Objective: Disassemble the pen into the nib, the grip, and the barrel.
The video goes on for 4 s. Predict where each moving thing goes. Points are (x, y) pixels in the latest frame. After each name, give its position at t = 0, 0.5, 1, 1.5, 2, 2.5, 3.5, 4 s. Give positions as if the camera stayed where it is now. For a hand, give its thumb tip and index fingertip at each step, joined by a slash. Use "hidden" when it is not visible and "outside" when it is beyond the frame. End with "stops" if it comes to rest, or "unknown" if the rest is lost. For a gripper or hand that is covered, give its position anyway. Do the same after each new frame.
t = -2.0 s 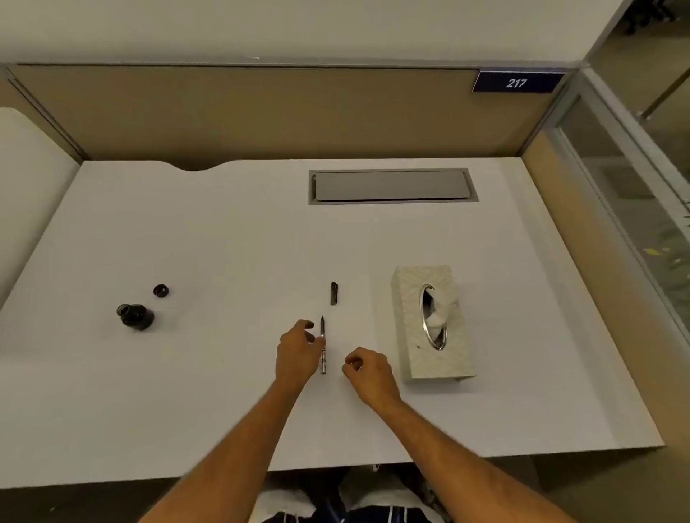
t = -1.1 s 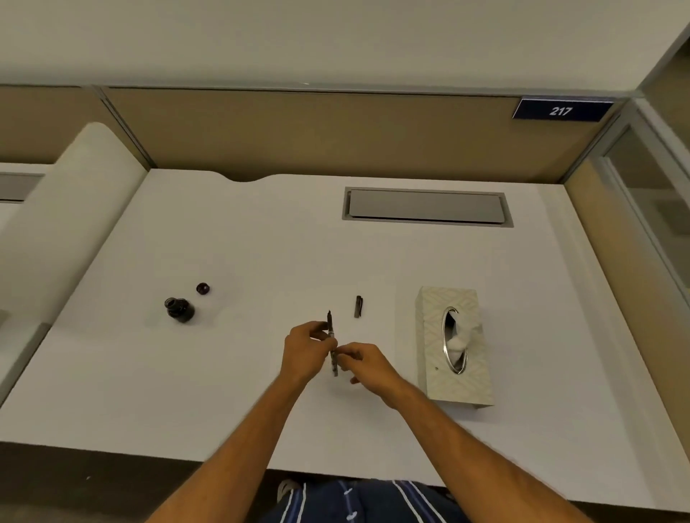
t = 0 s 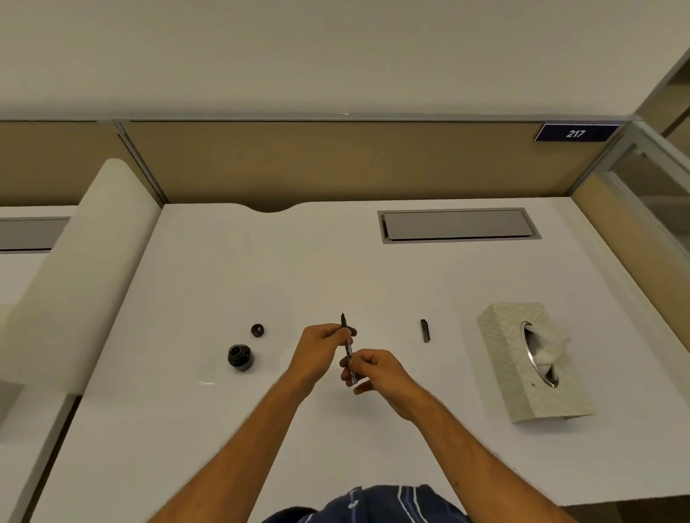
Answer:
black pen nib and grip section with red-tipped converter: (346, 333) (335, 333) (328, 340) (326, 349) (328, 352) (330, 355) (336, 358) (346, 369)
silvery pen barrel: (351, 367) (340, 367) (338, 377) (337, 377) (341, 390) (345, 394) (359, 408) (418, 385)
left hand: (346, 331)/(356, 332) (334, 331)/(345, 332) (328, 339)/(338, 338) (327, 349)/(338, 348) (328, 353)/(339, 352) (332, 354)/(341, 354) (335, 348)/(342, 348) (345, 356)/(349, 356)
right hand: (353, 360)/(341, 366) (338, 361)/(332, 366) (338, 363)/(326, 369) (330, 375)/(322, 377) (338, 370)/(323, 376) (344, 373)/(324, 377) (355, 398)/(350, 393) (418, 392)/(419, 390)

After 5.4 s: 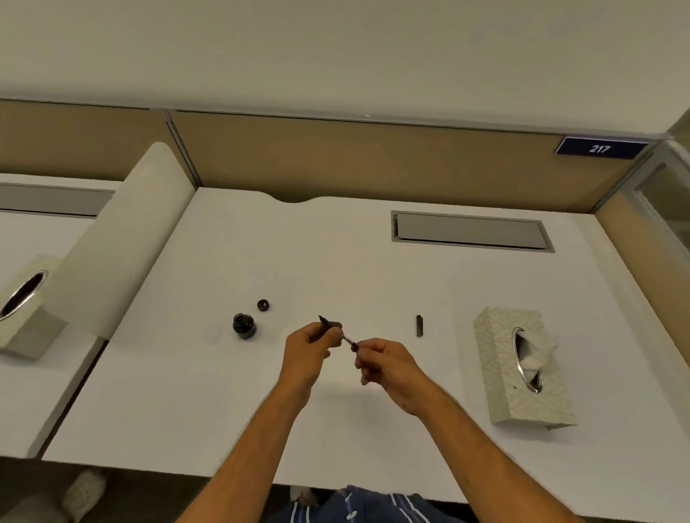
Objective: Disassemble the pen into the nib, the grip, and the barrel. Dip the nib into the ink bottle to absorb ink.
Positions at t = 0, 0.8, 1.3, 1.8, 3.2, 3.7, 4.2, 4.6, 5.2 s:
black pen nib and grip section with red-tipped converter: (337, 333) (277, 338) (241, 309) (236, 304) (237, 312) stops
left hand: (336, 331)/(341, 328) (279, 346)/(277, 338) (243, 316)/(242, 312) (236, 310)/(237, 307) (245, 318)/(242, 315) stops
right hand: (360, 353)/(352, 353) (301, 324)/(291, 322) (254, 299)/(249, 299) (246, 293)/(242, 296) (240, 292)/(253, 304) (244, 293)/(251, 300) (238, 292)/(250, 305) (242, 290)/(250, 302) (240, 290)/(250, 295)

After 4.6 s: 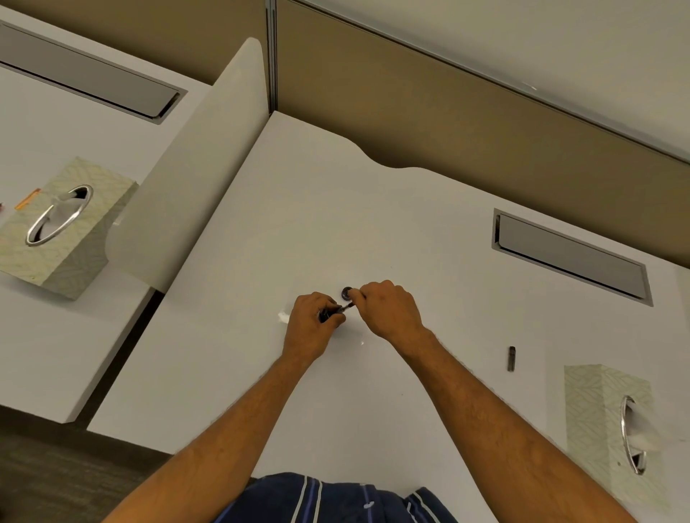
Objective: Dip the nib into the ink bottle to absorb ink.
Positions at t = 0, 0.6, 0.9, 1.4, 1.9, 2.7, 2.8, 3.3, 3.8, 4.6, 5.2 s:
black pen nib and grip section with red-tipped converter: (339, 310) (338, 309) (338, 310) (335, 310) (335, 310) (335, 309) (336, 310) (336, 311) (334, 311) (346, 313) (495, 348)
left hand: (342, 315)/(338, 310) (342, 315)/(337, 311) (342, 314)/(338, 309) (339, 314)/(337, 309) (339, 313)/(338, 309) (339, 313)/(337, 307) (339, 314)/(337, 308) (339, 314)/(336, 308) (339, 315)/(337, 309) (329, 326)/(323, 298) (455, 348)/(459, 324)
right hand: (359, 288)/(363, 303) (355, 287)/(361, 294) (357, 293)/(360, 292) (350, 292)/(360, 309) (357, 293)/(362, 305) (351, 295)/(356, 298) (351, 295)/(359, 303) (356, 293)/(362, 304) (354, 297)/(364, 318) (369, 308)/(369, 318) (500, 376)/(488, 382)

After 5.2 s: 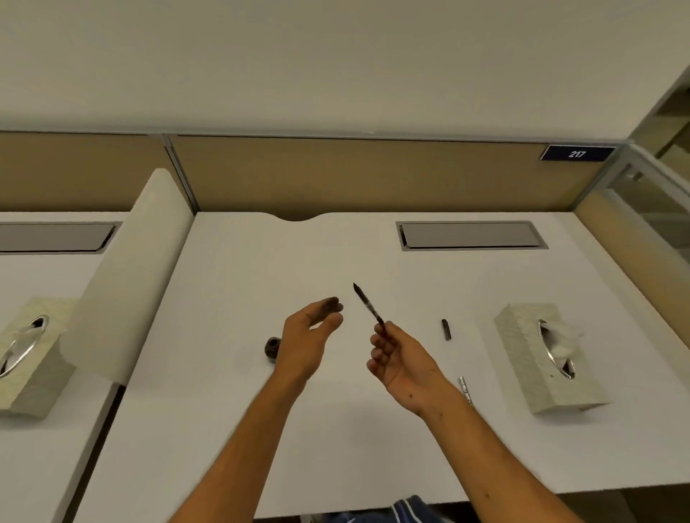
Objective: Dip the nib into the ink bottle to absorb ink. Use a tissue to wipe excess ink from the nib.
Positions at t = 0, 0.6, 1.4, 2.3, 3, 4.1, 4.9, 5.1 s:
black pen nib and grip section with red-tipped converter: (369, 305) (497, 325) (535, 330) (500, 315) (513, 335) (457, 346) (471, 333) (468, 331)
white tissue: (564, 342) (564, 342) (567, 341) (567, 340) (575, 327) (469, 370) (439, 330) (446, 333)
left hand: (337, 315)/(338, 299) (500, 328)/(513, 319) (534, 326)/(542, 318) (504, 312)/(504, 303) (517, 332)/(516, 322) (458, 342)/(464, 335) (459, 339)/(477, 353) (460, 338)/(472, 350)
right hand: (382, 325)/(372, 332) (502, 352)/(486, 363) (565, 346)/(577, 356) (572, 343)/(575, 347) (620, 307)/(619, 303) (491, 344)/(480, 343) (480, 329)/(466, 310) (484, 327)/(471, 310)

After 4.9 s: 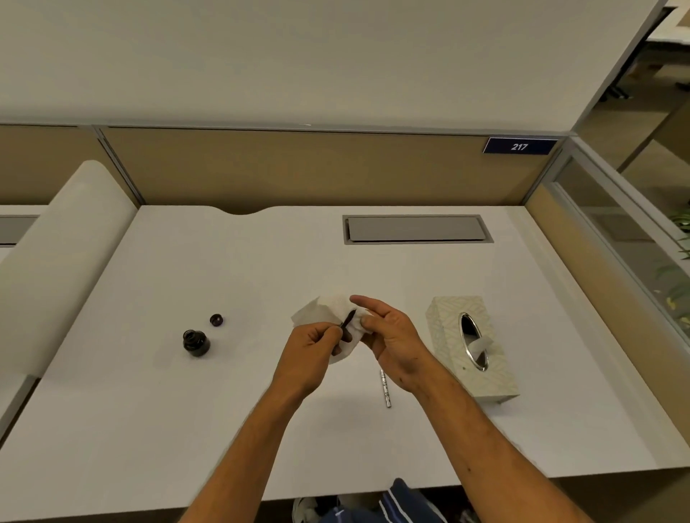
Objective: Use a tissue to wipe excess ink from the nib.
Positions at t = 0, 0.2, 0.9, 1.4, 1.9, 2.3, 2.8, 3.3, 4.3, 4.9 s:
black pen nib and grip section with red-tipped converter: (346, 322) (345, 321) (323, 333) (308, 339) (304, 337) (312, 344) (306, 337) (307, 346) (313, 346) (314, 340)
white tissue: (333, 321) (341, 324) (318, 320) (314, 326) (326, 345) (325, 339) (314, 336) (309, 334) (319, 333) (313, 331)
left hand: (334, 329)/(349, 342) (336, 328)/(348, 340) (325, 342)/(326, 338) (306, 348)/(306, 344) (303, 346)/(302, 339) (308, 349)/(310, 346) (299, 337)/(306, 353) (305, 343)/(311, 356) (306, 347)/(316, 360) (301, 337)/(312, 367)
right hand: (362, 320)/(352, 301) (367, 317)/(358, 301) (346, 323)/(331, 316) (347, 327)/(335, 320) (344, 339)/(337, 338) (336, 346)/(331, 332) (339, 339)/(316, 326) (320, 336)/(313, 321) (330, 338)/(338, 318) (326, 336)/(325, 317)

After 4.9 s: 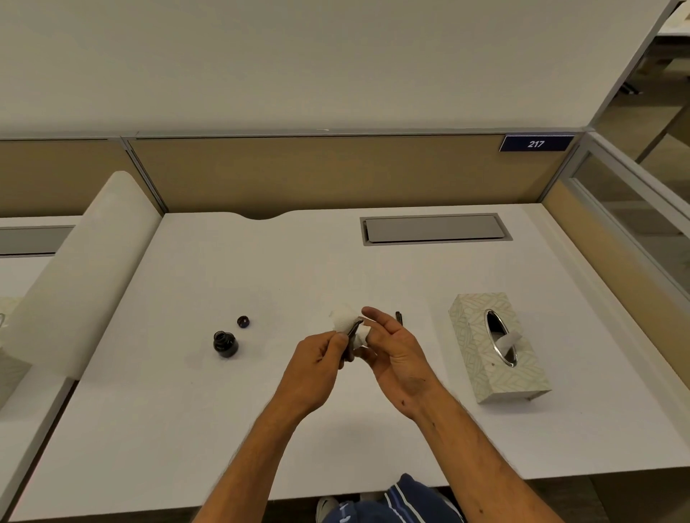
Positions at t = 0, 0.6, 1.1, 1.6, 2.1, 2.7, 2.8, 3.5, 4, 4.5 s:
black pen nib and grip section with red-tipped converter: (351, 334) (352, 334) (356, 330) (336, 333) (336, 338) (334, 326) (337, 325) (339, 338) (330, 332) (340, 351)
white tissue: (350, 326) (356, 320) (370, 313) (357, 328) (356, 335) (363, 326) (361, 329) (350, 330) (363, 318) (351, 335)
left hand: (339, 332)/(351, 360) (343, 331)/(353, 360) (346, 334)/(357, 352) (346, 332)/(347, 331) (348, 338)/(343, 337) (322, 332)/(334, 353) (322, 329)/(333, 354) (332, 328)/(336, 361) (319, 336)/(329, 362) (339, 336)/(348, 362)
right hand: (365, 329)/(360, 312) (365, 324)/(369, 305) (381, 318)/(388, 301) (365, 330)/(356, 311) (360, 326)/(351, 323) (375, 318)/(365, 312) (373, 320)/(363, 314) (355, 326)/(344, 319) (376, 311)/(365, 303) (356, 329)/(346, 328)

